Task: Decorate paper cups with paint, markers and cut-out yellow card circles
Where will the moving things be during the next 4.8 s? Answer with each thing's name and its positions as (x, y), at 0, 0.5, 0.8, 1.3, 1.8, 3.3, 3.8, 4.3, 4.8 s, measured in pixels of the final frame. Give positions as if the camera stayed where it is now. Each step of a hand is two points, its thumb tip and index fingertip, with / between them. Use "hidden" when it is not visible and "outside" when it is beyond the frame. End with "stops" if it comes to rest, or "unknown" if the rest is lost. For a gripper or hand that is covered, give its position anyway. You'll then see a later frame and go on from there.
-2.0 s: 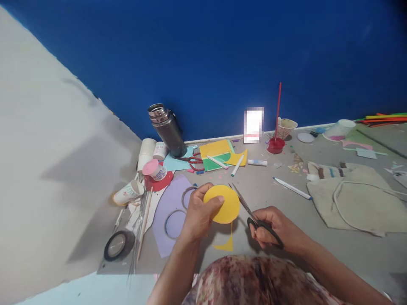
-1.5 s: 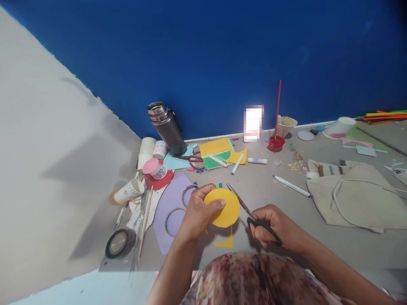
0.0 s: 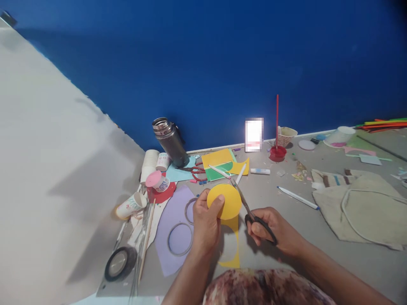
yellow card circle: (225, 202) (225, 202) (225, 202) (225, 197) (233, 202) (222, 207) (221, 210) (221, 210) (216, 195)
black-handled scissors: (249, 213) (250, 213) (250, 213) (256, 206) (254, 186) (247, 216) (247, 218) (247, 218) (251, 202)
left hand: (225, 194)/(219, 196) (228, 194)/(220, 196) (227, 194)/(220, 197) (226, 192)/(220, 188) (236, 197)/(230, 192) (226, 196)/(215, 202) (225, 199)/(214, 204) (225, 198)/(215, 204) (215, 186)/(212, 188)
right hand: (246, 229)/(254, 238) (247, 231)/(257, 239) (247, 229)/(257, 239) (248, 219)/(250, 224) (241, 203)/(245, 198) (243, 232)/(254, 238) (242, 236)/(257, 240) (242, 236)/(257, 238) (248, 213)/(251, 226)

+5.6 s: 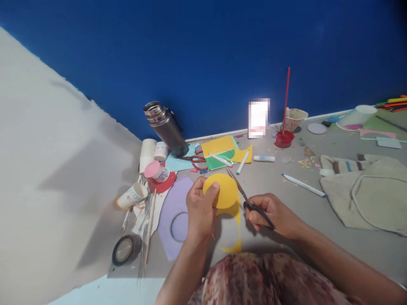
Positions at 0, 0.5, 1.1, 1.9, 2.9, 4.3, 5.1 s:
yellow card circle: (221, 191) (221, 192) (222, 191) (233, 183) (237, 198) (235, 203) (233, 202)
black-handled scissors: (247, 200) (246, 201) (248, 201) (258, 175) (262, 204) (261, 209) (260, 209)
left hand: (220, 181)/(212, 187) (221, 182)/(212, 188) (220, 181)/(214, 183) (230, 180)/(227, 179) (242, 187)/(229, 188) (241, 191)/(227, 195) (238, 191)/(226, 194)
right hand: (242, 218)/(254, 223) (243, 221)/(253, 225) (246, 221)/(250, 226) (239, 190)/(243, 182) (265, 227)/(268, 227) (260, 233)/(269, 232) (262, 231)/(267, 231)

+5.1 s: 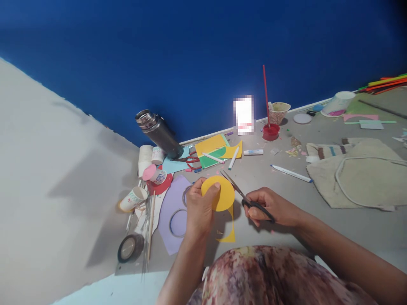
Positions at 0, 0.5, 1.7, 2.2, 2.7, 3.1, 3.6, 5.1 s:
yellow card circle: (218, 193) (217, 193) (239, 180) (229, 173) (227, 176) (230, 178) (235, 181) (242, 188)
black-handled scissors: (244, 197) (244, 198) (262, 167) (251, 176) (248, 177) (247, 181) (235, 183) (235, 183)
left hand: (220, 182)/(212, 187) (220, 182)/(212, 187) (224, 186)/(233, 188) (230, 180)/(228, 175) (229, 180)/(226, 177) (232, 182)/(229, 180) (236, 186)/(234, 184) (242, 186)/(239, 191)
right hand: (243, 215)/(253, 218) (241, 216)/(255, 217) (243, 181)/(249, 181) (253, 183)/(264, 185) (257, 182)/(263, 177) (253, 189)/(257, 183) (250, 183)/(239, 170) (241, 187)/(247, 191)

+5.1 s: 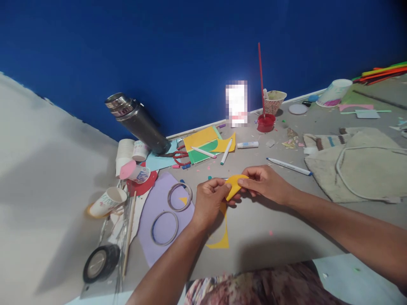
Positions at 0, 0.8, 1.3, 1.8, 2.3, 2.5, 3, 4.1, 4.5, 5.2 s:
yellow card circle: (235, 185) (235, 182) (234, 183) (231, 186) (232, 182) (233, 178) (235, 183) (231, 183) (213, 174) (198, 167)
left hand: (236, 182)/(232, 188) (241, 185)/(237, 188) (238, 184)/(235, 188) (239, 192)/(240, 193) (233, 195)/(236, 192) (237, 191)/(237, 190) (243, 194)/(242, 193) (235, 186)/(230, 183) (216, 175)/(214, 178) (198, 168)/(197, 170)
right hand: (234, 184)/(242, 188) (237, 181)/(244, 188) (237, 181)/(241, 187) (235, 184)/(242, 192) (235, 180)/(243, 189) (236, 177)/(244, 183) (236, 192)/(235, 185) (249, 173)/(247, 170) (249, 187)/(248, 182) (235, 191)/(246, 192)

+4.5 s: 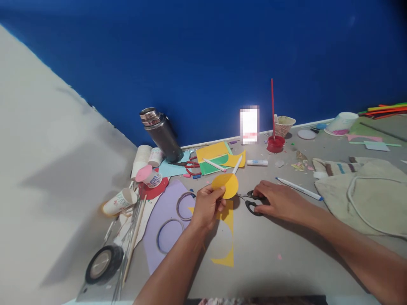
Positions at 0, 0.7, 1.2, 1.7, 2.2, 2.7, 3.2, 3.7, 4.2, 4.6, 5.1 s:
yellow card circle: (225, 186) (211, 177) (217, 179) (220, 180) (219, 182) (220, 183) (220, 183) (220, 183) (215, 181) (223, 183) (234, 190)
black-handled scissors: (245, 198) (249, 191) (246, 199) (246, 199) (247, 201) (247, 202) (247, 202) (248, 201) (250, 189) (250, 190) (243, 188)
left hand: (228, 187)/(225, 190) (211, 178)/(209, 180) (216, 180)/(213, 184) (218, 181)/(216, 187) (219, 181)/(220, 185) (219, 181)/(220, 185) (219, 181)/(219, 186) (219, 182)/(220, 184) (219, 181)/(218, 182) (228, 186)/(225, 181) (241, 197)/(235, 190)
right hand: (257, 204)/(257, 199) (245, 205)/(255, 208) (245, 213)/(258, 213) (245, 212)/(259, 214) (246, 214)/(259, 215) (246, 215)/(258, 218) (246, 216)/(260, 218) (247, 216)/(262, 214) (253, 201)/(260, 197) (260, 201)/(264, 197) (251, 189)/(249, 192)

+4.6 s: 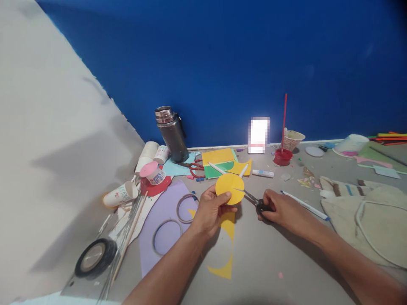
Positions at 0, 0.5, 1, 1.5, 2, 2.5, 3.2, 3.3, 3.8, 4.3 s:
yellow card circle: (230, 189) (239, 197) (248, 209) (245, 205) (244, 211) (245, 213) (249, 221) stops
left hand: (236, 192)/(231, 187) (247, 206)/(240, 198) (247, 204)/(242, 204) (241, 196)/(239, 196) (242, 204)/(244, 205) (245, 207)/(244, 212) (251, 213)/(246, 213) stops
right hand: (264, 213)/(268, 209) (258, 199)/(254, 202) (255, 215)/(260, 217) (252, 207)/(258, 214) (254, 211)/(256, 216) (254, 212)/(256, 216) (257, 216)/(260, 222) (256, 216)/(260, 223) (255, 216)/(259, 222) (255, 215)/(254, 218)

